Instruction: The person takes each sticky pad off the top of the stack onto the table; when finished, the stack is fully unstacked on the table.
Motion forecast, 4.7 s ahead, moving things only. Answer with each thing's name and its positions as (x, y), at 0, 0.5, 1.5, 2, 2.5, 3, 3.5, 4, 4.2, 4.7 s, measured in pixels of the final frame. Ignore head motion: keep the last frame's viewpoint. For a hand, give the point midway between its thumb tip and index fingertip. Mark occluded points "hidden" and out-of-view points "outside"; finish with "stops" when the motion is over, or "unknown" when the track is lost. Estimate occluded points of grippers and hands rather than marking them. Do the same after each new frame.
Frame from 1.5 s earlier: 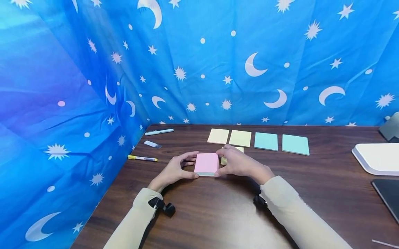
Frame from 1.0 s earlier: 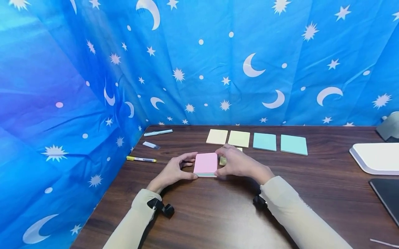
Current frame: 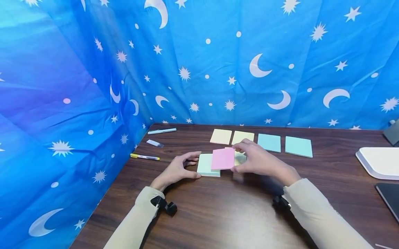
pink sticky pad: (223, 159) (238, 160) (260, 157) (263, 160) (263, 160) (264, 155) stops
right hand: (234, 159) (250, 160) (272, 160) (274, 164) (274, 164) (271, 159) (234, 158) (221, 163) stops

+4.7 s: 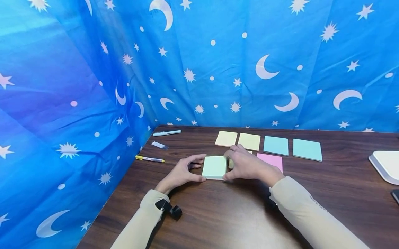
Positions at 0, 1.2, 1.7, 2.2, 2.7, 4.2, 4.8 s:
light green sticky pad: (214, 167) (265, 160) (289, 161) (303, 167) (305, 170) stops
right hand: (227, 168) (278, 163) (304, 164) (319, 169) (320, 174) (304, 164) (256, 162)

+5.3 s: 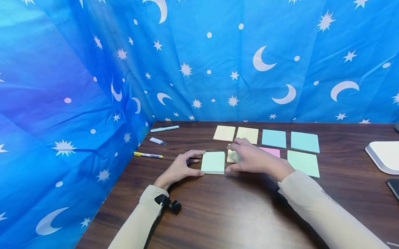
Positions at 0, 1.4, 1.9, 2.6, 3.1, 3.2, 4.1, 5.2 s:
light green sticky pad: (213, 162) (216, 160) (230, 158) (242, 170) (240, 177) stops
right hand: (229, 159) (228, 159) (242, 158) (254, 170) (252, 178) (252, 178) (250, 175) (224, 161)

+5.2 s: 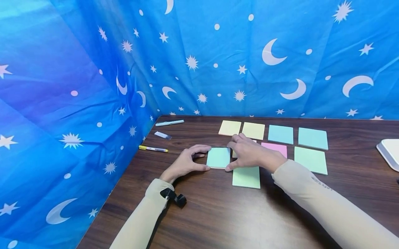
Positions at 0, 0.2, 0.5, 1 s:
mint green sticky pad: (218, 158) (219, 158) (218, 157) (236, 154)
right hand: (229, 158) (230, 159) (230, 158) (248, 155)

